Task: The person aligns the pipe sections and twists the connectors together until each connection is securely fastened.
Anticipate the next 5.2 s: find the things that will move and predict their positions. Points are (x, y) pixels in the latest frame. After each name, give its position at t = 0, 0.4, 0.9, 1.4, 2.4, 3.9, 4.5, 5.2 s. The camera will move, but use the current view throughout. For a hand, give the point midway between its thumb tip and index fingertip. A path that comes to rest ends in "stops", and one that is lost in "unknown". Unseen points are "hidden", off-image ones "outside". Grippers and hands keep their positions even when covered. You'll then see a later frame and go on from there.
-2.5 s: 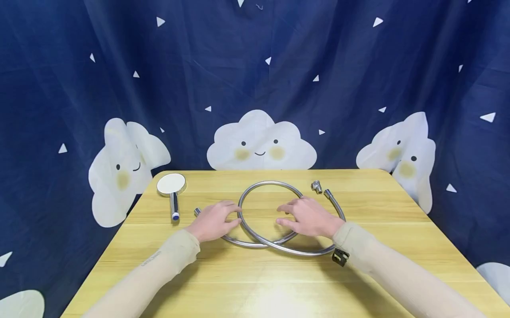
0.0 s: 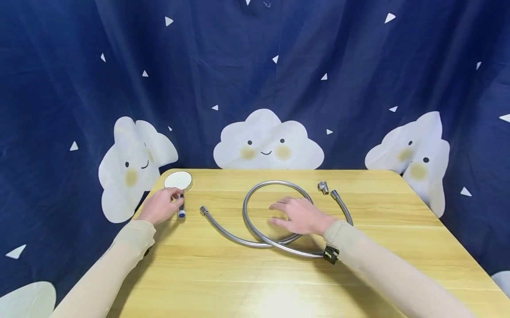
left hand: (180, 197) (177, 197) (177, 198) (181, 198) (185, 198) (190, 204) stops
right hand: (269, 216) (258, 214) (246, 214) (241, 212) (238, 210) (229, 213) (221, 214) (212, 214)

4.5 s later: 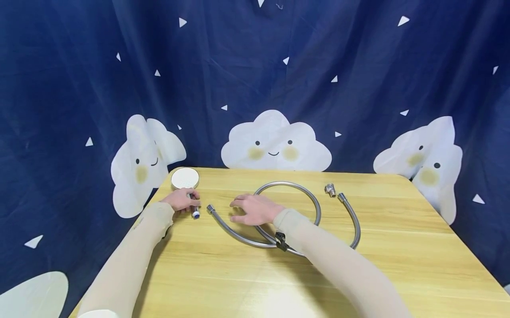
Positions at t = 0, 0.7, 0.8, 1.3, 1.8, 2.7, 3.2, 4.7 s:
right hand: (228, 213) (219, 212) (218, 212) (216, 215) (216, 223) stops

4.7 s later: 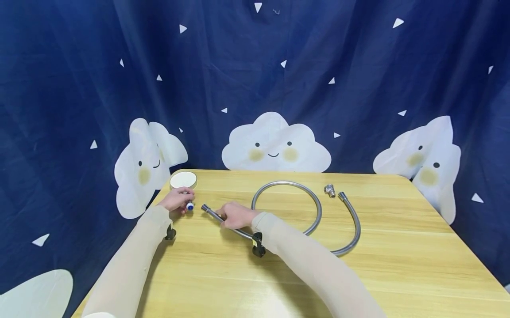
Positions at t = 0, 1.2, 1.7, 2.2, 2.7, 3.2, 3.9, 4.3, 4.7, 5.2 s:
left hand: (191, 197) (192, 189) (192, 189) stops
right hand: (216, 226) (220, 225) (214, 217) (213, 215) (212, 216) (213, 212) (210, 210) (209, 205) stops

